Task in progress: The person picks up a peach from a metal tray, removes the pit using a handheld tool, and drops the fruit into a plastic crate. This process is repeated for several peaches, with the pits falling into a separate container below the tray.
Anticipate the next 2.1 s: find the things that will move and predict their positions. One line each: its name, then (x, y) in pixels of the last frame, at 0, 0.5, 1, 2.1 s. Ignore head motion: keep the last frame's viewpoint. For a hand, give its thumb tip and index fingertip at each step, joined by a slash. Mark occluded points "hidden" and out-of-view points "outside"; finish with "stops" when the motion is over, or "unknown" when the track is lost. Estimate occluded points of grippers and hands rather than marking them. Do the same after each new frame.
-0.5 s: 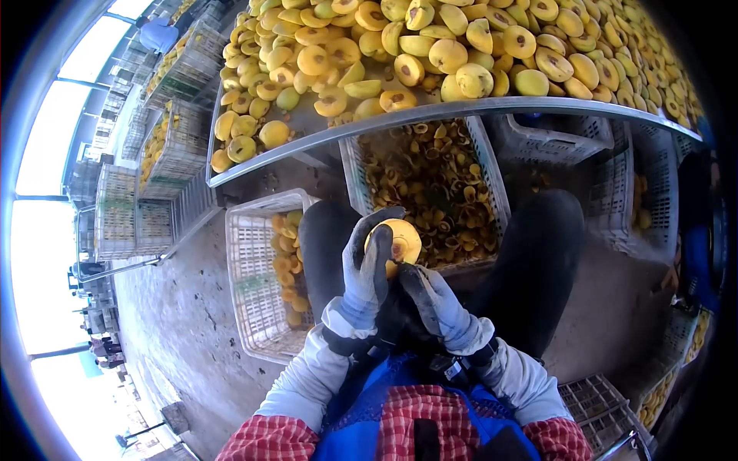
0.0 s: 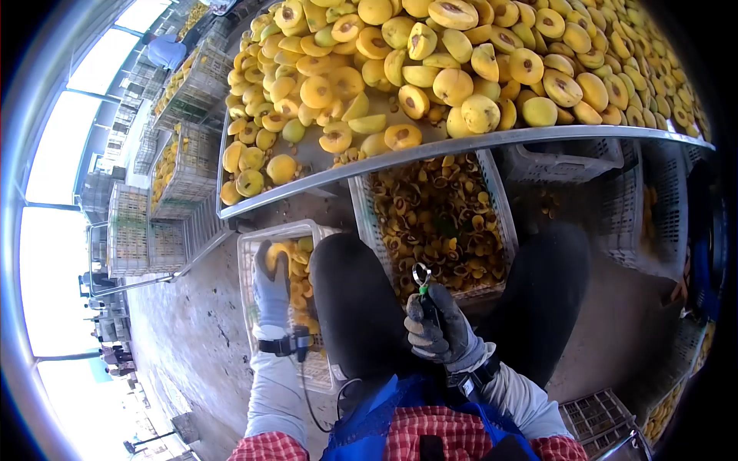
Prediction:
yellow peach half: (336, 138) (338, 127) (405, 226) (415, 278)
metal pitting tool with green-black handle: (424, 290) (428, 253) (418, 257) (414, 301)
left hand: (285, 260)/(272, 249) (347, 138)/(329, 126) (405, 230)/(393, 212) (391, 256)/(419, 263)
right hand: (436, 284)/(418, 313) (438, 252)/(422, 269) (415, 277)/(420, 256) (426, 292)/(403, 318)

